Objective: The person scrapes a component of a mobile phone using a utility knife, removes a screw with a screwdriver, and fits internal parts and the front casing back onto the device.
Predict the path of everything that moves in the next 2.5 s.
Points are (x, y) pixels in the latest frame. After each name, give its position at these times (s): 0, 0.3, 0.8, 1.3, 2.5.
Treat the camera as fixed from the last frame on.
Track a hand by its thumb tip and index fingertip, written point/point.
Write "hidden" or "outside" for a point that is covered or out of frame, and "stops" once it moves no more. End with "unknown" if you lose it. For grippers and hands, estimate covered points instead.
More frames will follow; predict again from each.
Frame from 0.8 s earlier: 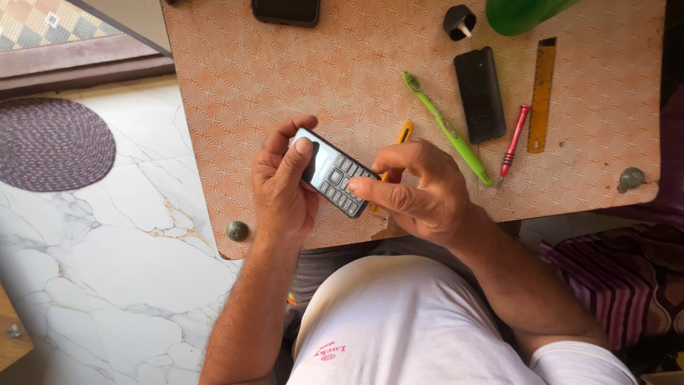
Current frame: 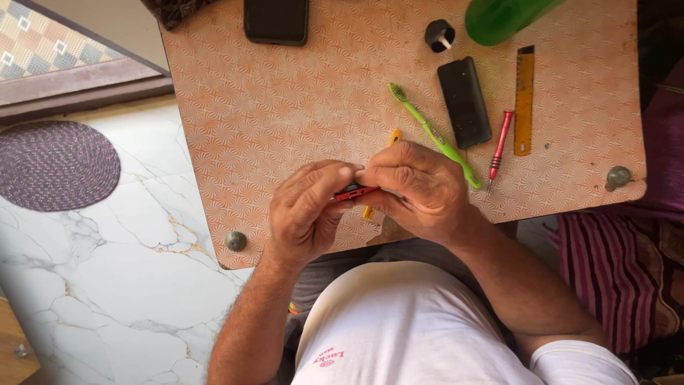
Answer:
left hand: (357, 202)/(350, 173) (359, 198)/(351, 178) (363, 205)/(352, 170) (357, 193)/(343, 170) (354, 206)/(330, 190)
right hand: (354, 203)/(366, 177) (355, 205)/(362, 181) (366, 200)/(373, 179) (373, 194)/(381, 179) (360, 203)/(361, 178)

